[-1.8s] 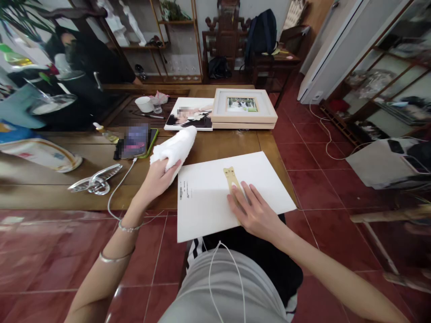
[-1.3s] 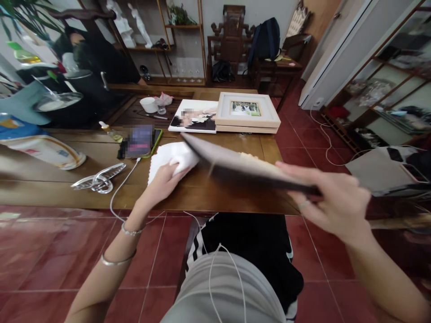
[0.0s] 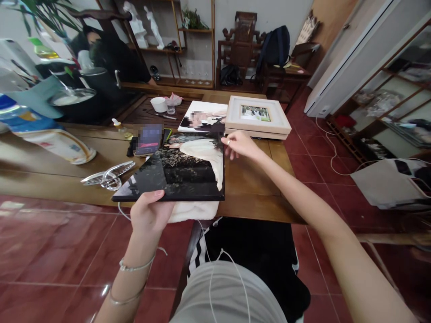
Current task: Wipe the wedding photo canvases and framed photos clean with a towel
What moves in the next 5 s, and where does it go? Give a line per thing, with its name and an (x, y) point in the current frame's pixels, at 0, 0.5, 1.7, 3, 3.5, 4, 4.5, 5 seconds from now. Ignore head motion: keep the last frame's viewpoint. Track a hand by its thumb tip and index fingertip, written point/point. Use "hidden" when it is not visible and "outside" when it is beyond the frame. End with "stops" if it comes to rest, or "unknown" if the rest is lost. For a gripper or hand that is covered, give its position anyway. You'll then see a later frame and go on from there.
black wedding photo canvas: (181, 168) (181, 167) (195, 133) (196, 131) (199, 133) (201, 132) (202, 132) (215, 131)
white wedding photo canvas: (204, 118) (204, 116) (195, 97) (204, 109) (204, 109) (206, 108) (210, 106) (213, 109)
left hand: (164, 187)/(160, 164) (162, 190)/(166, 168) (191, 141)/(189, 136) (200, 131)/(199, 126) (200, 131)/(199, 129) (200, 126)/(199, 125) (200, 130)/(203, 130) (233, 117)/(228, 114)
right hand: (219, 139)/(222, 148) (210, 136)/(209, 124) (212, 107)/(204, 103) (208, 131)/(205, 116) (214, 134)/(210, 125) (218, 133)/(210, 125) (220, 132)/(212, 121) (277, 121)/(286, 120)

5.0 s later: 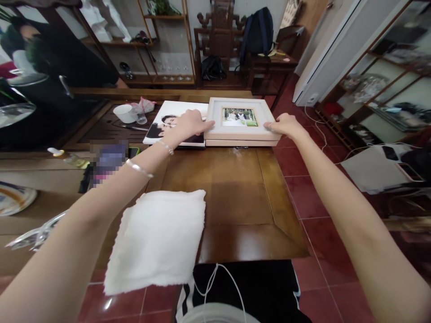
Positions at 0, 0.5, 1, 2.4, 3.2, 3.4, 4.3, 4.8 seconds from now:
white towel: (160, 239) (160, 239) (160, 239) (167, 173) (137, 164) (153, 164) (167, 168) (168, 166)
framed green garden wedding photo: (240, 118) (241, 114) (252, 129) (229, 192) (215, 194) (214, 194) (215, 196) (212, 193)
left hand: (213, 126)/(205, 123) (213, 119)/(210, 116) (215, 148)/(214, 141) (173, 201)/(188, 195) (130, 159)/(124, 148) (155, 169)/(151, 165) (177, 183)/(185, 184) (184, 183)/(190, 184)
right hand: (264, 124)/(274, 122) (268, 116)/(273, 119) (302, 135)/(299, 136) (265, 195)/(264, 178) (251, 198)/(252, 177) (252, 198)/(252, 177) (255, 199)/(242, 186) (252, 195)/(238, 182)

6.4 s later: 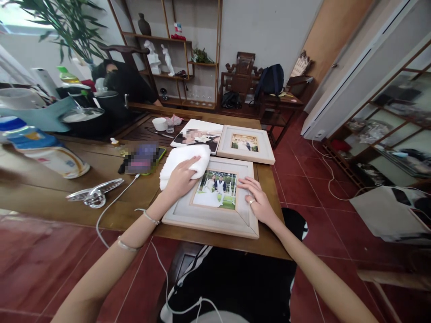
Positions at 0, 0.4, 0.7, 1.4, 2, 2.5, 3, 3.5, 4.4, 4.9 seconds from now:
white towel: (185, 165) (184, 163) (185, 165) (184, 166) (174, 202) (190, 166) (192, 209) (196, 164) (208, 170) (205, 205)
left hand: (198, 175)/(198, 177) (198, 176)/(200, 177) (197, 177)/(201, 176) (194, 182)/(200, 182) (187, 219)/(192, 225) (202, 184)/(204, 183) (204, 233)/(208, 232) (213, 179)/(213, 174) (222, 188)/(224, 183) (215, 233)/(224, 226)

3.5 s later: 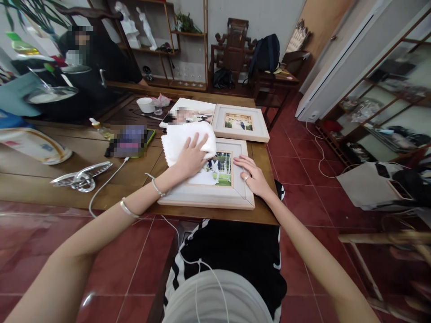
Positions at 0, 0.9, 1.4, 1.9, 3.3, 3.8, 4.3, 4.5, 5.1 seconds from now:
white towel: (189, 144) (202, 149) (201, 183) (206, 158) (168, 186) (182, 142) (172, 163) (165, 189) (182, 141)
left hand: (207, 158)/(207, 154) (217, 166)/(219, 162) (212, 208)/(221, 201) (219, 174)/(226, 167) (175, 208)/(186, 209) (195, 159)/(199, 156) (188, 179)/(188, 178) (181, 208)/(186, 207) (201, 157)/(200, 152)

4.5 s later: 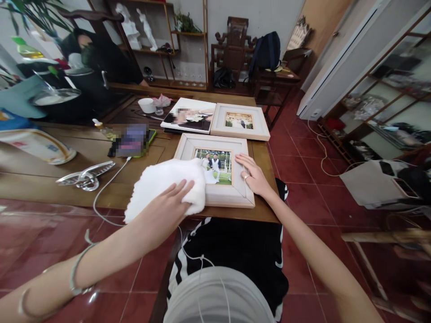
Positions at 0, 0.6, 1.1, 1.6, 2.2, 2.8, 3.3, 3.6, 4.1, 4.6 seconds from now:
white towel: (166, 188) (183, 141) (187, 187) (192, 156) (198, 185) (209, 147) (211, 189) (211, 164) (216, 177) (207, 160)
left hand: (183, 206)/(188, 205) (202, 156)/(201, 151) (202, 210)/(206, 206) (213, 171)/(213, 168) (213, 210)/(220, 202) (224, 164)/(227, 158) (227, 215)/(229, 208) (228, 181)/(229, 177) (232, 198)/(232, 194) (225, 165)/(227, 163)

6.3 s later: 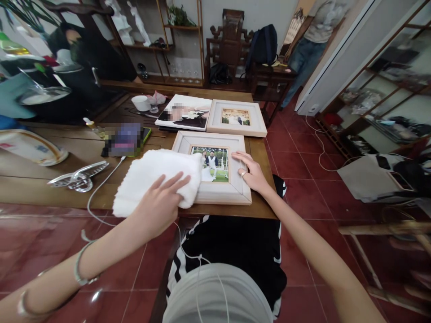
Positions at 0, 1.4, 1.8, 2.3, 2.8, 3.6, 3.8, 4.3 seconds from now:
white towel: (160, 181) (165, 150) (153, 187) (175, 137) (171, 184) (186, 152) (178, 179) (182, 150)
left hand: (171, 201)/(178, 208) (174, 171)/(178, 171) (163, 206)/(170, 209) (193, 150)/(195, 148) (193, 203)/(195, 202) (198, 168)/(204, 166) (191, 198)/(199, 196) (201, 165)/(203, 161)

